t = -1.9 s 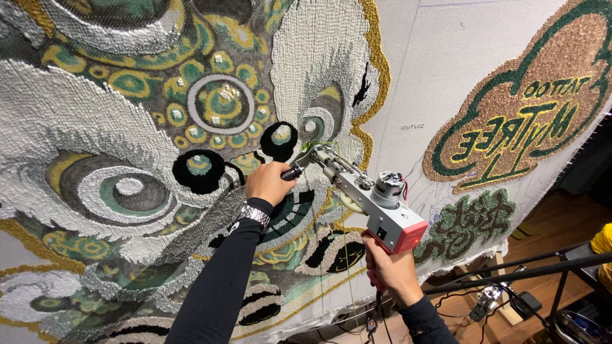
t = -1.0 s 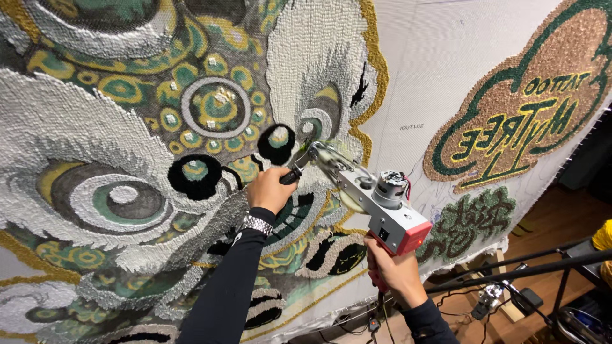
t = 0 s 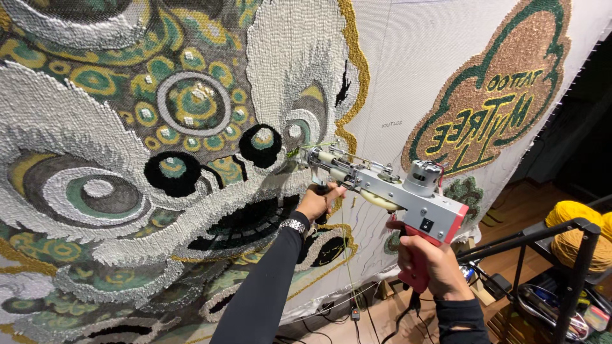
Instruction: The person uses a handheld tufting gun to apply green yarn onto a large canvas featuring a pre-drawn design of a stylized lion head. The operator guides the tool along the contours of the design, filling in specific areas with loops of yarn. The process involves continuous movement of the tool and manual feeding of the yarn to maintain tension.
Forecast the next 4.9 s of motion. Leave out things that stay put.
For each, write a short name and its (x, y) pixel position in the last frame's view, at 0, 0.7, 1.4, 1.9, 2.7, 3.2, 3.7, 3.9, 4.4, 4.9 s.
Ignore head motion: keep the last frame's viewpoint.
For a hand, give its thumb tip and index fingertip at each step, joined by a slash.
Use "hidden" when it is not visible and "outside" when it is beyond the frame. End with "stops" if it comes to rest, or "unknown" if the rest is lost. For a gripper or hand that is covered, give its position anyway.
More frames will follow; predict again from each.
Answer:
silver and red tufting gun: (390, 192) (394, 193) (382, 188) (360, 189) (353, 187) (355, 184) (383, 186) (397, 188) (403, 190) (429, 189)
green yarn strand: (348, 258) (349, 259) (345, 255) (339, 253) (301, 239) (315, 238) (351, 242) (359, 243) (360, 250) (368, 242)
left hand: (344, 189)/(342, 197) (345, 193)/(345, 196) (337, 189)/(338, 190) (325, 185)/(326, 189) (312, 175)/(316, 181) (313, 174)/(315, 178) (344, 185)/(336, 193) (353, 187)/(352, 194) (352, 193)/(352, 200) (362, 198)/(365, 199)
right hand: (406, 239)/(391, 227) (411, 241)/(407, 238) (397, 234)/(382, 224) (374, 234)/(374, 236) (361, 232)/(359, 234) (364, 231)/(359, 230) (401, 237)/(386, 225) (421, 238)/(405, 229) (433, 240)/(415, 232) (373, 256)/(364, 243)

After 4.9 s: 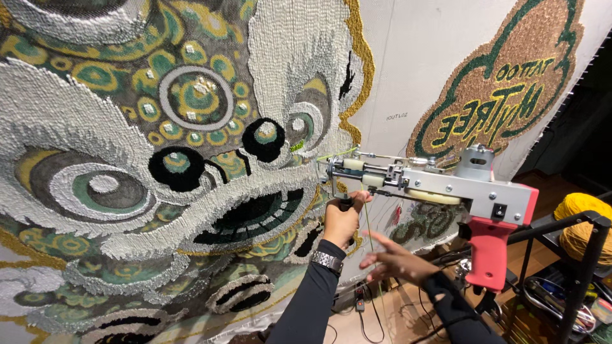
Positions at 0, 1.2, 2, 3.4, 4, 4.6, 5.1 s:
silver and red tufting gun: (432, 184) (354, 207) (339, 243) (401, 238) (404, 249) (412, 255) (415, 254)
green yarn strand: (370, 239) (431, 121) (475, 169) (330, 210) (332, 214) (330, 212) (339, 213)
left hand: (364, 194)/(367, 195) (301, 219)/(300, 217) (293, 257)/(289, 257) (345, 248)/(345, 248) (350, 256)/(344, 252) (361, 250)/(350, 252) (367, 248)/(359, 249)
right hand: (375, 253)/(367, 240) (481, 40)/(450, 48) (506, 119)/(491, 129) (393, 192)/(385, 179) (348, 216)/(347, 215) (343, 211)/(345, 208) (344, 211)/(347, 209)

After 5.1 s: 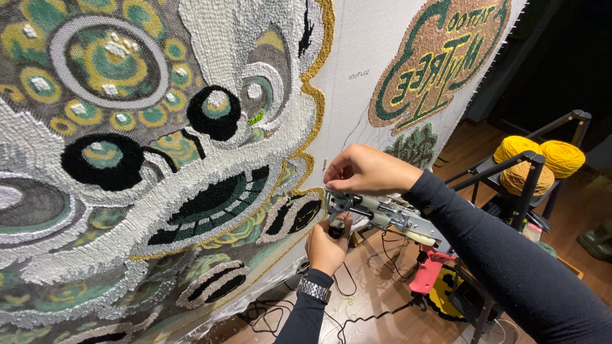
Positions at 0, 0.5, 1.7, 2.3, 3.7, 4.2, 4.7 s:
silver and red tufting gun: (402, 220) (404, 223) (408, 222) (411, 198) (413, 185) (416, 189) (416, 191)
green yarn strand: (323, 189) (331, 191) (342, 189) (327, 170) (334, 145) (336, 149) (338, 152)
left hand: (352, 221)/(341, 223) (354, 222)/(340, 231) (350, 227)/(336, 226) (345, 209)/(348, 207) (306, 170)/(309, 164) (307, 158)/(311, 153) (310, 160)/(313, 159)
right hand: (329, 186)/(330, 183) (334, 192)/(341, 189) (351, 175)/(347, 161) (474, 222)/(444, 221) (452, 216)/(433, 222) (454, 221)/(436, 226) (455, 224)/(438, 229)

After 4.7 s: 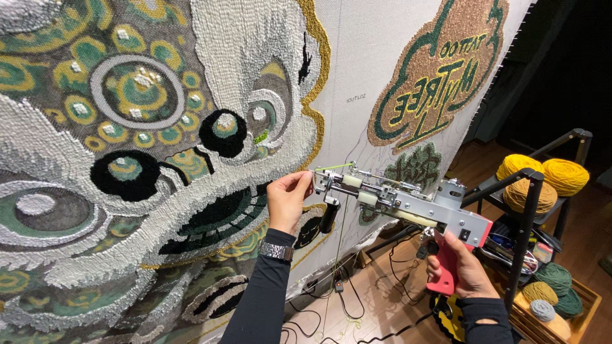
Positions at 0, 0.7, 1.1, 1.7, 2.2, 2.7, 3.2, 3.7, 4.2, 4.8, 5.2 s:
silver and red tufting gun: (411, 204) (421, 202) (414, 199) (414, 199) (407, 194) (396, 188) (393, 184) (382, 172) (371, 165) (367, 164) (351, 164)
green yarn strand: (335, 167) (340, 160) (335, 160) (338, 236) (334, 243) (327, 242) (325, 239) (315, 234) (311, 232) (309, 232) (304, 231)
left hand: (309, 175)/(312, 174) (291, 176)/(300, 178) (347, 221)/(345, 199) (347, 220)/(350, 223) (341, 211)/(344, 214) (329, 209)/(336, 209) (331, 205)/(331, 204) (322, 183)/(317, 173) (317, 178)/(313, 170) (314, 176)/(311, 169) (299, 171)/(296, 172)
right hand: (449, 235)/(434, 240) (459, 235)/(442, 239) (452, 232)/(436, 237) (446, 228)/(431, 237) (438, 222)/(423, 234) (429, 215)/(422, 223) (425, 212)/(420, 217) (410, 203)/(408, 211) (397, 195)/(398, 200) (389, 191)/(391, 198) (369, 191)/(370, 202)

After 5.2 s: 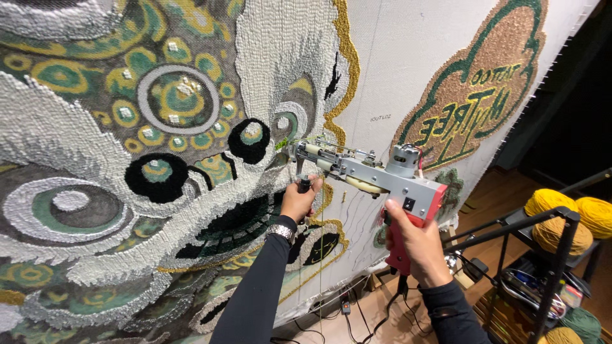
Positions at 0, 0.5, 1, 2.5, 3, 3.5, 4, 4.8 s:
silver and red tufting gun: (373, 178) (336, 186) (348, 185) (371, 182) (397, 183) (399, 186) (413, 188) (389, 185)
green yarn strand: (321, 239) (309, 239) (310, 238) (318, 242) (330, 243) (331, 242) (337, 242) (329, 246)
left hand: (321, 181)/(317, 182) (297, 181)/(288, 191) (296, 180)/(286, 194) (320, 182)/(317, 171) (342, 187)/(336, 189) (344, 189)/(342, 194) (347, 185)/(344, 190) (336, 193)/(332, 192)
right hand: (391, 205)/(390, 216) (345, 226)/(356, 212) (352, 218)/(359, 231) (383, 218)/(377, 224) (422, 222)/(408, 221) (425, 224)/(409, 223) (441, 226)/(415, 220) (416, 222)/(407, 227)

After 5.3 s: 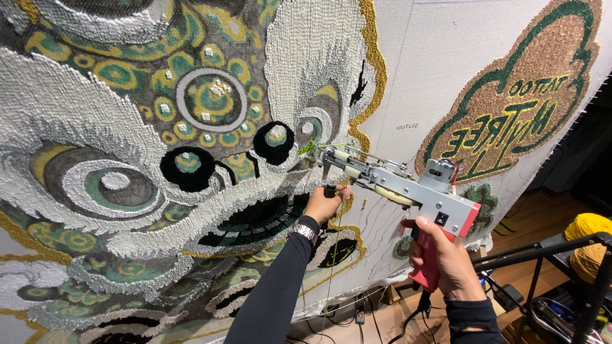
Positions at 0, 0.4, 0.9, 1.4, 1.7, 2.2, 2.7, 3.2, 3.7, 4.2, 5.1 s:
silver and red tufting gun: (400, 185) (382, 180) (355, 190) (354, 186) (362, 183) (364, 183) (369, 179) (410, 185) (418, 184) (405, 182) (360, 186)
green yarn strand: (336, 244) (332, 241) (321, 237) (324, 234) (323, 229) (321, 228) (320, 231) (337, 239) (352, 244) (343, 243) (327, 234)
left hand: (350, 190)/(347, 191) (338, 183)/(338, 183) (318, 181)/(317, 188) (321, 173)/(316, 187) (320, 170)/(315, 181) (320, 168)/(313, 183) (324, 170)/(318, 179) (355, 184)/(358, 184) (361, 186)/(359, 187) (355, 186)/(354, 189) (325, 174)/(320, 184)
right hand: (421, 220)/(412, 226) (394, 217)/(399, 225) (367, 225)/(374, 214) (367, 220)/(374, 214) (369, 217)/(370, 223) (367, 217)/(369, 226) (373, 217)/(376, 224) (433, 224)/(415, 221) (442, 226)/(429, 230) (429, 219)/(417, 223) (368, 224)/(371, 228)

